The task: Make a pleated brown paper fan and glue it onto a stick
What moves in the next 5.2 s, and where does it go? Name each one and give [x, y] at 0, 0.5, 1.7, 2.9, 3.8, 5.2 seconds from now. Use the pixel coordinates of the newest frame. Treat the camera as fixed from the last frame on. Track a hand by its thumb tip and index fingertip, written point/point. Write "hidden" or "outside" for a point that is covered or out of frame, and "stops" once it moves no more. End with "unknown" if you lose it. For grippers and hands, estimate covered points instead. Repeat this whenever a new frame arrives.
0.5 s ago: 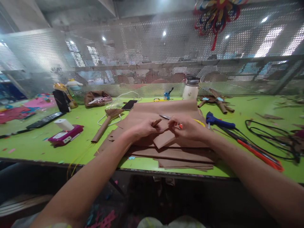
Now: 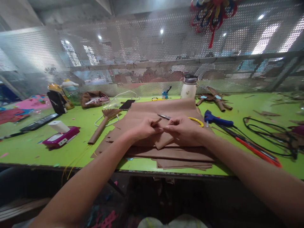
partly pleated brown paper strip: [161, 133] [162, 133] [166, 129] [165, 135] [163, 134] [157, 135]
left hand: [164, 131]/[162, 134] [164, 130]/[162, 132] [158, 130]/[158, 132] [162, 128]/[162, 129] [163, 136]/[159, 137] [154, 136]/[153, 138]
right hand: [166, 129]/[169, 132] [166, 128]/[166, 130] [178, 115]/[181, 119] [170, 135]/[172, 139] [170, 137]/[171, 140] [167, 147]/[169, 144]

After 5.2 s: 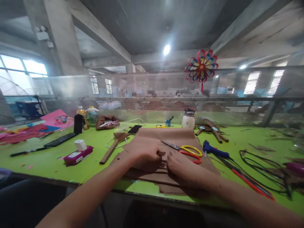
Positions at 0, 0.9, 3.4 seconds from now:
partly pleated brown paper strip: [162, 159] [164, 150] [163, 151]
left hand: [159, 160]/[158, 162] [164, 152]/[161, 153] [161, 155]/[158, 154]
right hand: [171, 171]/[172, 169] [170, 151]/[168, 146] [170, 152]/[174, 156]

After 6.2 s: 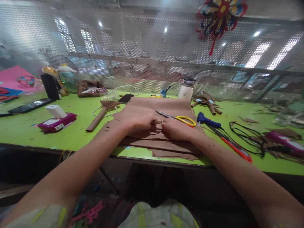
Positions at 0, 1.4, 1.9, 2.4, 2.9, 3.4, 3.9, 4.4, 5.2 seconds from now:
right hand: [165, 131]/[166, 131] [165, 127]/[164, 129] [164, 128]/[159, 127] [165, 128]/[169, 133] [168, 129]/[170, 132] [167, 128]/[170, 132] [168, 128]/[168, 131] [169, 126]/[171, 130] [166, 130]/[164, 132]

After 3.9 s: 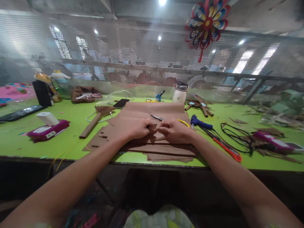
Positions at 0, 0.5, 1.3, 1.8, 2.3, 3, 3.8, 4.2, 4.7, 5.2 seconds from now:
left hand: [154, 129]/[150, 132] [152, 130]/[148, 133] [151, 134]/[149, 135] [148, 133]/[146, 135] [147, 134]/[144, 135] [155, 133]/[154, 133] [153, 133]/[148, 136] stops
right hand: [162, 131]/[163, 134] [164, 130]/[166, 133] [161, 133]/[159, 136] [164, 134]/[164, 135] [164, 134]/[165, 135] [162, 130]/[157, 126] [161, 131]/[160, 131] [160, 132]/[160, 134] [163, 131]/[164, 133] [164, 128]/[166, 131]

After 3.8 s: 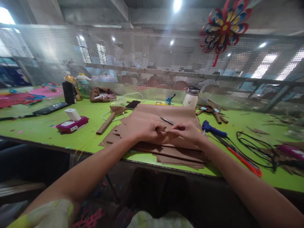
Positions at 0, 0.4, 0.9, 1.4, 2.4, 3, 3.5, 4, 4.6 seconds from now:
partly pleated brown paper strip: [163, 133] [164, 133] [166, 134] [167, 133] [170, 127] [164, 129] [162, 134] stops
left hand: [164, 134]/[159, 137] [163, 135]/[159, 137] [164, 135]/[159, 137] [164, 133]/[158, 137] [166, 128]/[162, 133] [162, 119]/[162, 124] [164, 135]/[157, 136] [161, 134]/[160, 137] [159, 135]/[158, 137]
right hand: [172, 133]/[171, 133] [171, 134]/[170, 136] [175, 133]/[174, 135] [175, 131]/[177, 134] [183, 121]/[178, 118] [174, 132]/[172, 135] [170, 136]/[168, 137] [169, 136]/[169, 138] [172, 138]/[173, 139]

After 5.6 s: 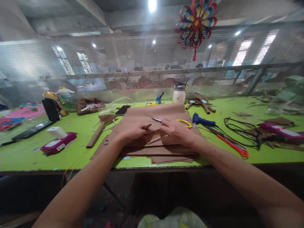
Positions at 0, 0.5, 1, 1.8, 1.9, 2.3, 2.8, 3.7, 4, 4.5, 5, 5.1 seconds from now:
partly pleated brown paper strip: [152, 134] [151, 134] [152, 134] [154, 131] [154, 131] [154, 131] [155, 133] [155, 136] [154, 136] [156, 136] [155, 140] [155, 139]
left hand: [153, 131]/[151, 134] [153, 131]/[152, 131] [156, 133]/[155, 134] [155, 133]/[151, 137] [154, 132]/[151, 136] [155, 129]/[156, 129] unknown
right hand: [164, 131]/[164, 133] [159, 140]/[162, 135] [162, 127]/[160, 125] [165, 123]/[166, 128] [167, 121]/[167, 126] [165, 123]/[165, 126] [164, 137]/[156, 133] [160, 137]/[159, 140] [162, 137]/[161, 139] [160, 136]/[158, 136] [164, 138]/[164, 139] [165, 138]/[164, 139]

